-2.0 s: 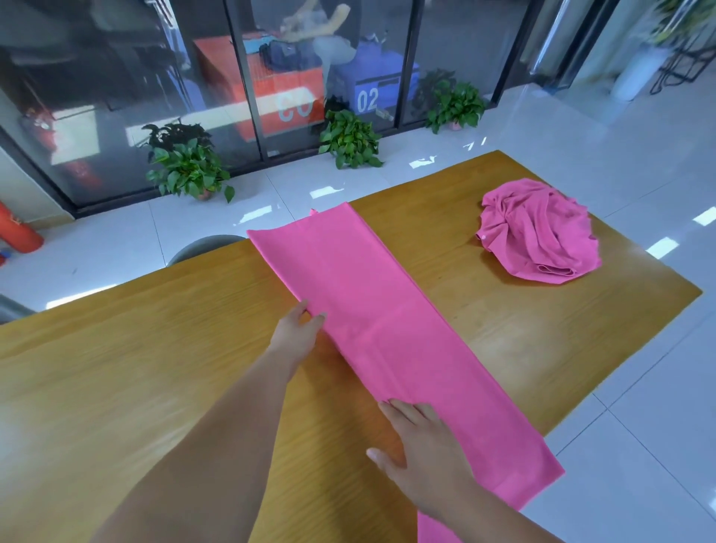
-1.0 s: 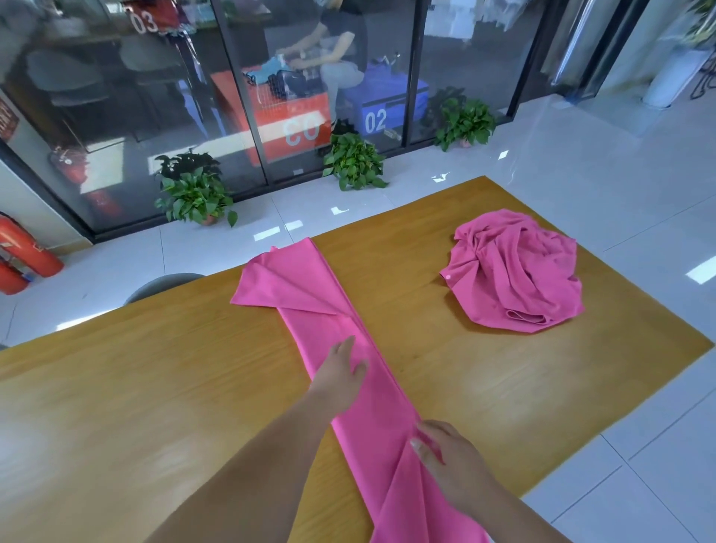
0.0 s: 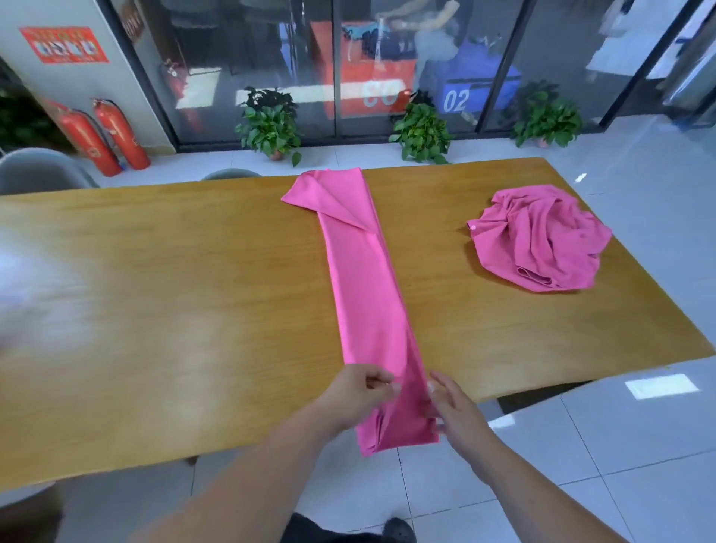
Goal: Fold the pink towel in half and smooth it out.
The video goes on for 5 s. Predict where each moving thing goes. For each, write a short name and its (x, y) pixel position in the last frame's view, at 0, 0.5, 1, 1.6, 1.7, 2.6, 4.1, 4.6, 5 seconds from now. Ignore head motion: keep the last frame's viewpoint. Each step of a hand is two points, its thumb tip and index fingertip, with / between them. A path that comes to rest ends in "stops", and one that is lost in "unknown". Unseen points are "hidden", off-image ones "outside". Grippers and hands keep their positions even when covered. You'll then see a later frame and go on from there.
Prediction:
pink towel with hanging loop: (367, 297) (377, 308) (381, 311) (378, 311) (379, 312) (390, 324) (386, 338) stops
left hand: (393, 388)/(393, 389) (387, 448)/(366, 399) (376, 453)/(358, 414) (376, 442)/(349, 414) (371, 439)/(351, 418) (377, 442)/(369, 404) (368, 424)/(379, 398) (374, 420)/(371, 385) (363, 392)/(365, 374)
right hand: (429, 379)/(428, 370) (420, 402)/(416, 383) (444, 426)/(435, 408) (443, 428)/(439, 426) (439, 424)/(437, 422) (450, 428)/(435, 387) (404, 415)/(401, 389) (406, 413)/(405, 375) (398, 391)/(397, 369)

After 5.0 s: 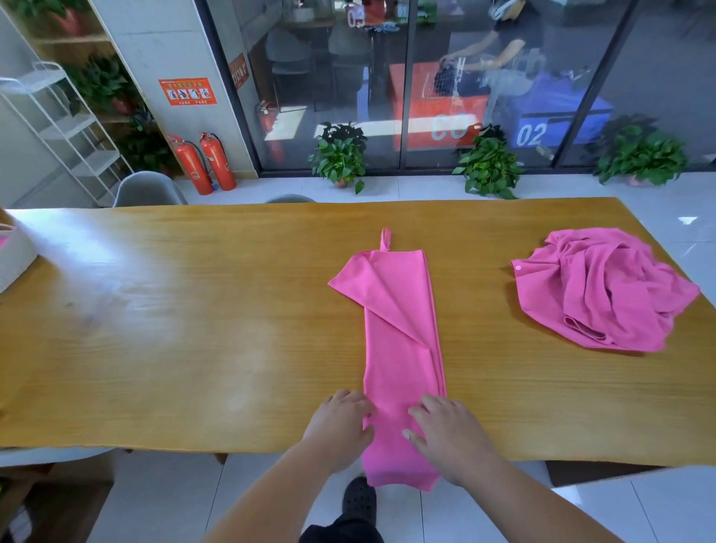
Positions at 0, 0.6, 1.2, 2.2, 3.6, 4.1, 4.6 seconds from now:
pink towel with hanging loop: (403, 367) (398, 360) (402, 336) (406, 320) (406, 290) (401, 304) (398, 310)
left hand: (370, 421)/(377, 404) (338, 340)/(340, 318) (340, 318)/(343, 303) (381, 255)/(384, 244) (382, 227)/(376, 220) (356, 274)/(350, 260) (352, 286)/(348, 266)
right hand: (405, 427)/(410, 404) (372, 336)/(377, 313) (428, 297)/(419, 285) (426, 262)/(431, 268) (425, 227)/(427, 231) (399, 255)/(411, 239) (374, 274)/(385, 251)

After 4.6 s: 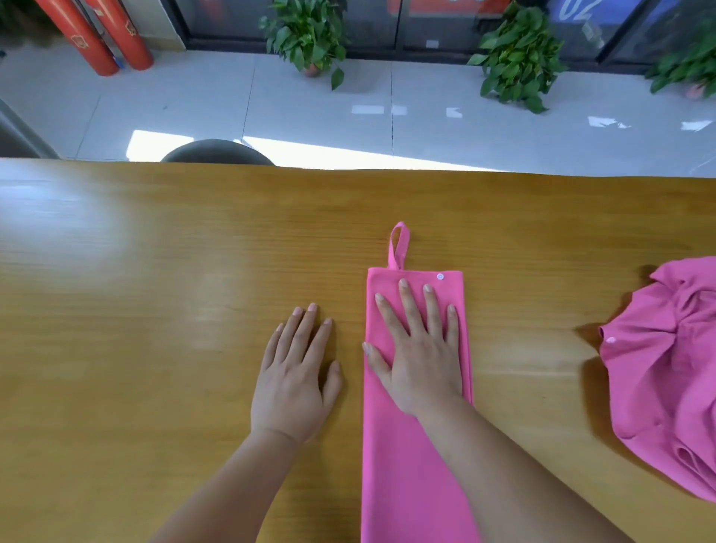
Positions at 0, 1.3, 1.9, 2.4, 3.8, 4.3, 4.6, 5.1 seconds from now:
pink towel with hanging loop: (412, 431) (420, 410) (417, 398) (418, 387) (419, 398) (421, 422) (425, 427) (448, 455)
left hand: (332, 361)/(324, 320) (331, 360)/(323, 320) (331, 360)/(323, 320) (332, 360)/(323, 320) (413, 509)/(400, 439) outside/(387, 511) outside outside
right hand: (370, 341)/(389, 293) (380, 347)/(411, 303) (377, 348)/(406, 305) (379, 360)/(408, 314) (436, 518)/(463, 457) outside/(463, 535) outside outside

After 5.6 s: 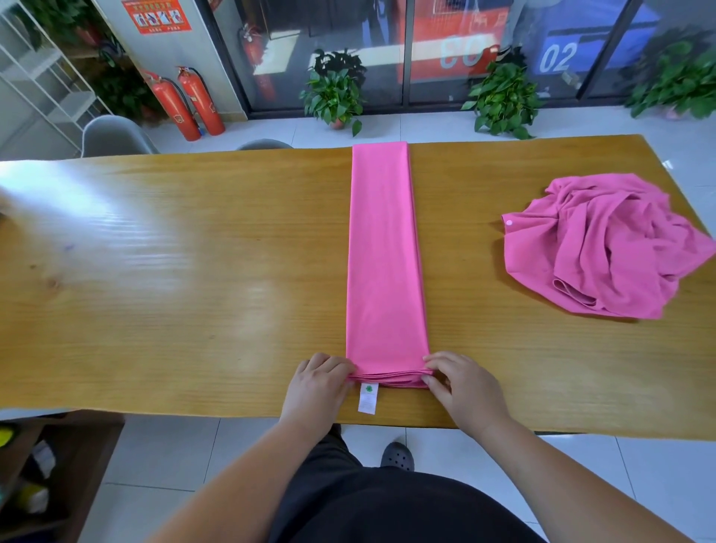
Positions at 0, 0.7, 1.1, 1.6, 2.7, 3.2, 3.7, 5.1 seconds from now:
pink towel with hanging loop: (385, 264) (385, 260) (383, 258) (381, 251) (382, 249) (383, 247) (382, 245) (382, 236)
left hand: (349, 383)/(354, 373) (356, 366)/(347, 366) (343, 379)/(355, 370) (349, 355)/(353, 351) (352, 350)/(357, 336) (347, 344)/(356, 337) (349, 355)/(358, 339) (350, 325)/(344, 317)
right hand: (424, 374)/(424, 368) (421, 366)/(429, 367) (439, 375)/(423, 366) (421, 349)/(419, 342) (430, 349)/(424, 337) (429, 342)/(424, 335) (431, 346)/(420, 329) (423, 326)/(423, 315)

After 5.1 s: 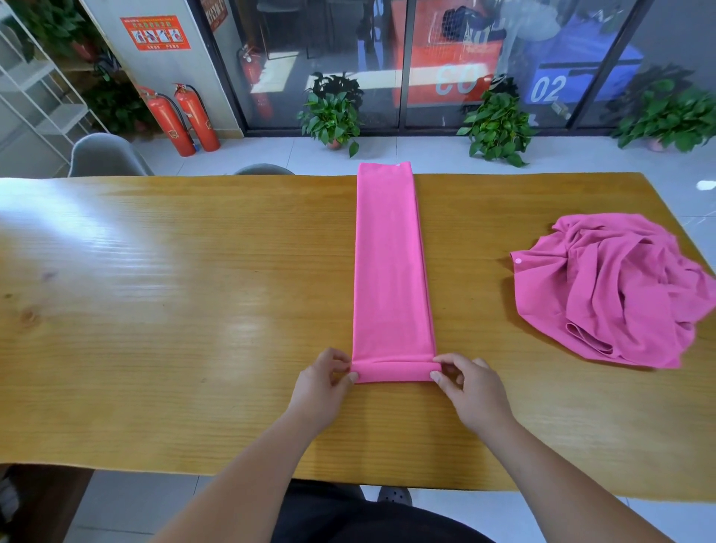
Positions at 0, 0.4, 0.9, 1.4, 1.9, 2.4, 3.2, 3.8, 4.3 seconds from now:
pink towel with hanging loop: (390, 275) (390, 276) (390, 273) (393, 282) (392, 278) (394, 285) (394, 276) (398, 288) (399, 295)
left hand: (357, 372)/(349, 362) (353, 370)/(363, 370) (349, 380)/(360, 358) (354, 367)/(345, 360) (355, 386)/(356, 357) (358, 366)/(351, 358) (360, 358)/(361, 332) (359, 363)/(361, 354) (360, 360)/(359, 347)
right hand: (435, 374)/(433, 361) (433, 369)/(433, 367) (431, 375)/(430, 354) (430, 371)/(430, 360) (431, 381)/(432, 356) (432, 372)/(434, 353) (431, 357)/(430, 334) (434, 361)/(432, 355) (432, 363)/(430, 346)

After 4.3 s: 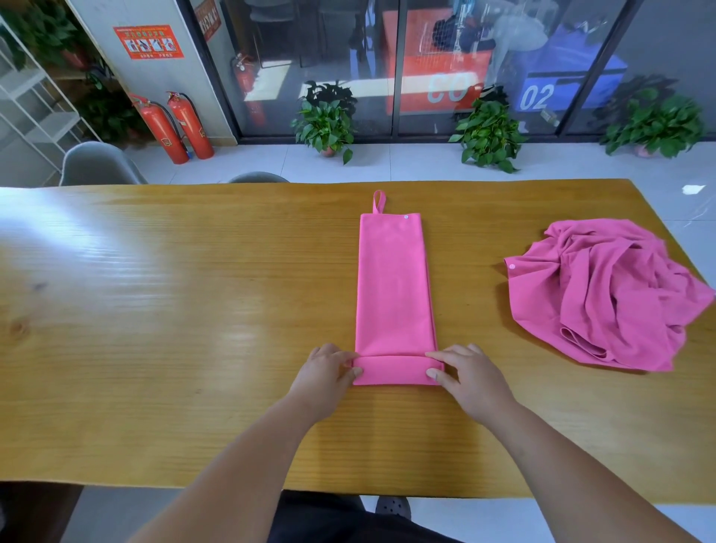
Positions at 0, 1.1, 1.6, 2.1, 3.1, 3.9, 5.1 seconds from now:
pink towel with hanging loop: (395, 302) (396, 306) (398, 310) (396, 315) (399, 326) (398, 333) (400, 357)
left hand: (357, 367)/(356, 355) (364, 362)/(369, 353) (368, 365)/(367, 352) (366, 372)/(365, 364) (367, 375)/(364, 351) (366, 383)/(364, 353) (364, 369)/(364, 351)
right hand: (429, 370)/(427, 352) (432, 362)/(429, 357) (428, 358)/(426, 350) (428, 372)/(431, 361) (425, 380)/(426, 352) (425, 386)/(426, 358) (425, 378)/(426, 357)

